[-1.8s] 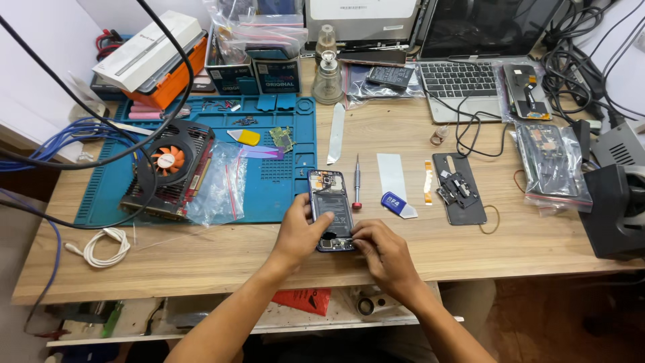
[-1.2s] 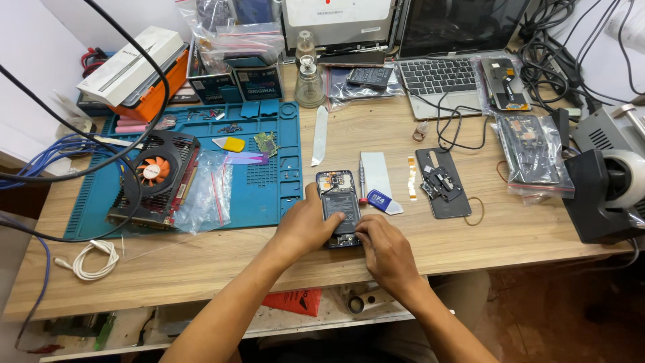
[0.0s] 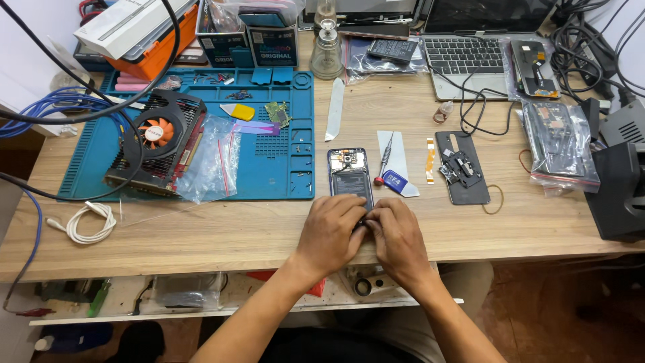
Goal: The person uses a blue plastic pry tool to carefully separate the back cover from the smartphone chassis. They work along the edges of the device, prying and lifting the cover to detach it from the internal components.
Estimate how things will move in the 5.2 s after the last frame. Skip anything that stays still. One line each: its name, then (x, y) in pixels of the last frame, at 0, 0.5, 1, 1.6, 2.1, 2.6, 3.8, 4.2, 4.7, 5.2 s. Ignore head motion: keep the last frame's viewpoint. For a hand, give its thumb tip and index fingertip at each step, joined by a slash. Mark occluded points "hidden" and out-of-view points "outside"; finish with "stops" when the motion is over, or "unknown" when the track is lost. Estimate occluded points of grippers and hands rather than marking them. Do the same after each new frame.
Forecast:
opened blue smartphone: (351, 187) (351, 187) (350, 188) (346, 185) (346, 187) (341, 181) (338, 179) (338, 180) stops
left hand: (366, 229)/(366, 213) (363, 228)/(365, 214) (363, 229)/(365, 215) (364, 223)/(362, 210) (357, 213)/(356, 203) (332, 202)/(328, 182) (321, 227)/(331, 217) (322, 225)/(331, 217) (319, 227)/(329, 221) (329, 228)/(326, 216)
right hand: (369, 217)/(371, 219) (369, 225)/(371, 226) (367, 229)/(370, 229) (377, 235)/(376, 232) (395, 189)/(395, 191) (385, 195)/(375, 181) (339, 213)/(337, 208) (341, 215)/(336, 209) (343, 212)/(338, 210) (347, 206)/(338, 204)

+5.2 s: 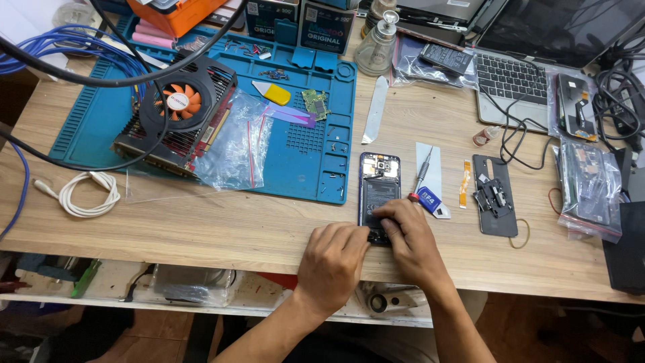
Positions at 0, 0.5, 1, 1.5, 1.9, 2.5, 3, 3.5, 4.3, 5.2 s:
small black and silver phone module: hidden hidden hidden hidden (476, 204) (499, 202) stops
left hand: (365, 242)/(367, 231) (369, 242)/(370, 215) (364, 226)/(369, 207) (371, 230)/(373, 206) (374, 242)/(364, 204) (374, 243)/(364, 205) (371, 244)/(364, 217) (371, 245)/(363, 217) (366, 244)/(365, 216) (365, 244)/(365, 218)
right hand: (385, 220)/(374, 216) (388, 223)/(376, 219) (389, 224)/(378, 219) (377, 236)/(382, 232) (478, 214)/(480, 205) (508, 209)/(515, 196) (378, 225)/(375, 212) (375, 223)/(371, 222) (374, 230)/(377, 229) (375, 231)/(384, 234)

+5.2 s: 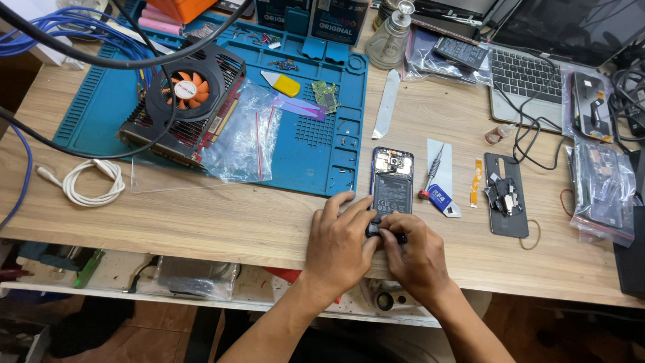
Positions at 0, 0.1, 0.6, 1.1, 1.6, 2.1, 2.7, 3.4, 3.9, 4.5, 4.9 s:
blue pry tool with metal blade: (443, 201) (443, 201) (443, 201) (443, 201) (443, 201) (443, 201) (443, 201) (443, 201) (443, 201) (461, 201) (418, 219)
left hand: (374, 241)/(374, 214) (373, 241)/(373, 214) (372, 235)/(375, 210) (378, 237)/(376, 210) (383, 237)/(380, 209) (383, 236)/(380, 209) (384, 239)/(379, 211) (386, 239)/(379, 211) (386, 238)/(379, 211) (389, 238)/(376, 207) (389, 221)/(387, 200)
right hand: (384, 228)/(394, 231) (383, 228)/(393, 231) (381, 247)/(387, 241) (486, 208)/(490, 197) (486, 205)/(482, 188) (455, 210)/(457, 210) (490, 214)/(491, 206) (513, 204)/(499, 205) (506, 199)/(497, 199) (459, 207)/(459, 201) (418, 226)/(415, 213)

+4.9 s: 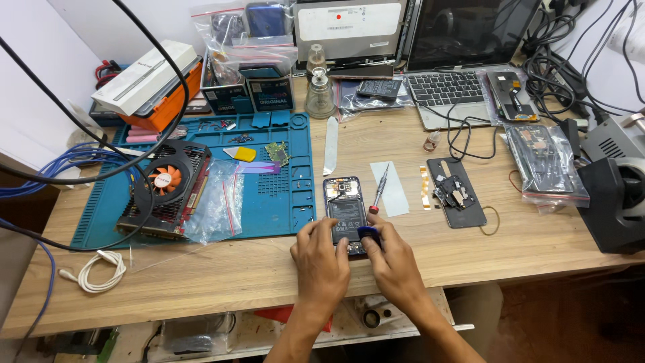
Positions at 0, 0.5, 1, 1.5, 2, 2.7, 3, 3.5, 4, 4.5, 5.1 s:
opened blue smartphone: (346, 217) (336, 226) (332, 239) (328, 240) (325, 238) (323, 237) (328, 234) (333, 239) (330, 240) (332, 247) (340, 256)
blue pry tool with metal blade: (370, 234) (389, 240) (397, 246) (386, 251) (390, 258) (387, 260) (383, 258) (373, 267) (366, 276) (386, 277) (386, 249)
left hand: (345, 242)/(338, 224) (348, 242)/(334, 217) (352, 236)/(327, 220) (346, 235)/(323, 218) (339, 232)/(317, 216) (340, 232)/(314, 213) (335, 228)/(324, 213) (338, 233)/(332, 215) (335, 232)/(331, 215) (338, 239)/(336, 221) (346, 249)/(345, 230)
right hand: (367, 240)/(365, 229) (386, 241)/(378, 229) (387, 247)/(396, 229) (371, 249)/(377, 240) (374, 256)/(381, 246) (374, 256)/(378, 247) (368, 263)/(370, 256) (369, 268)/(366, 268) (369, 283)/(366, 277) (373, 277)/(374, 274) (371, 247)/(376, 236)

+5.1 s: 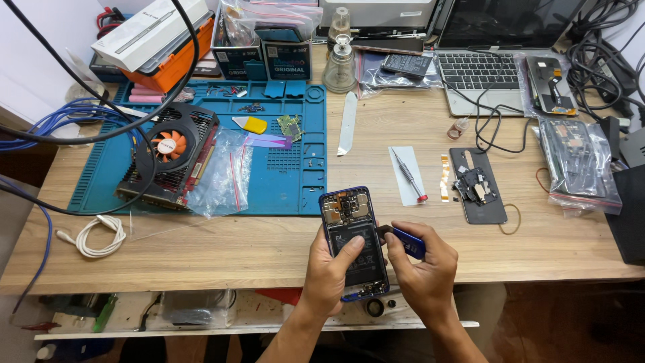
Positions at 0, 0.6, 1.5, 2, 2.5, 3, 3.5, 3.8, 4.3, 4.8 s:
blue pry tool with metal blade: (404, 240) (401, 242) (406, 240) (406, 238) (405, 249) (399, 260) (397, 258) (397, 254) (403, 247) (403, 250)
right hand: (389, 237)/(395, 225) (388, 236)/(393, 227) (388, 235)/(388, 228) (392, 236)/(392, 229) (392, 242)/(391, 232) (387, 248)/(389, 245) (388, 247)/(388, 250) stops

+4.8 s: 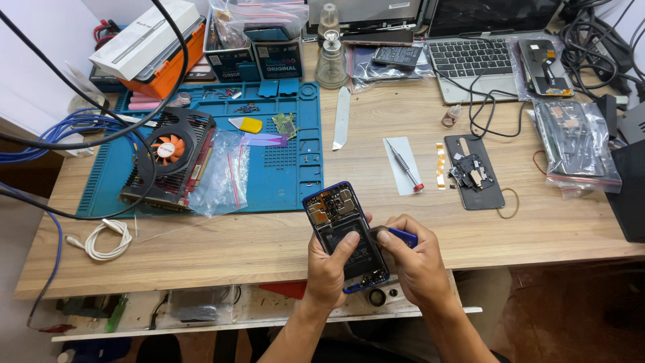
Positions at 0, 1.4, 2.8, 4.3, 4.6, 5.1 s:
opened blue smartphone: (346, 237) (344, 221) (351, 224) (337, 211) (343, 211) (342, 208)
blue pry tool with metal blade: (398, 237) (399, 242) (405, 235) (402, 211) stops
small clear bottle: (451, 116) (451, 116) (451, 116) (451, 116) (454, 117) (388, 192)
left hand: (357, 233)/(358, 214) (349, 214)/(348, 201) (366, 219)/(363, 212) (343, 203)/(335, 192) (347, 205)/(329, 186) (346, 206)/(325, 184)
right hand: (381, 234)/(386, 240) (385, 235)/(388, 239) (389, 230)/(398, 241) (411, 181)/(430, 165) (439, 122)/(465, 112) (390, 206)/(386, 179)

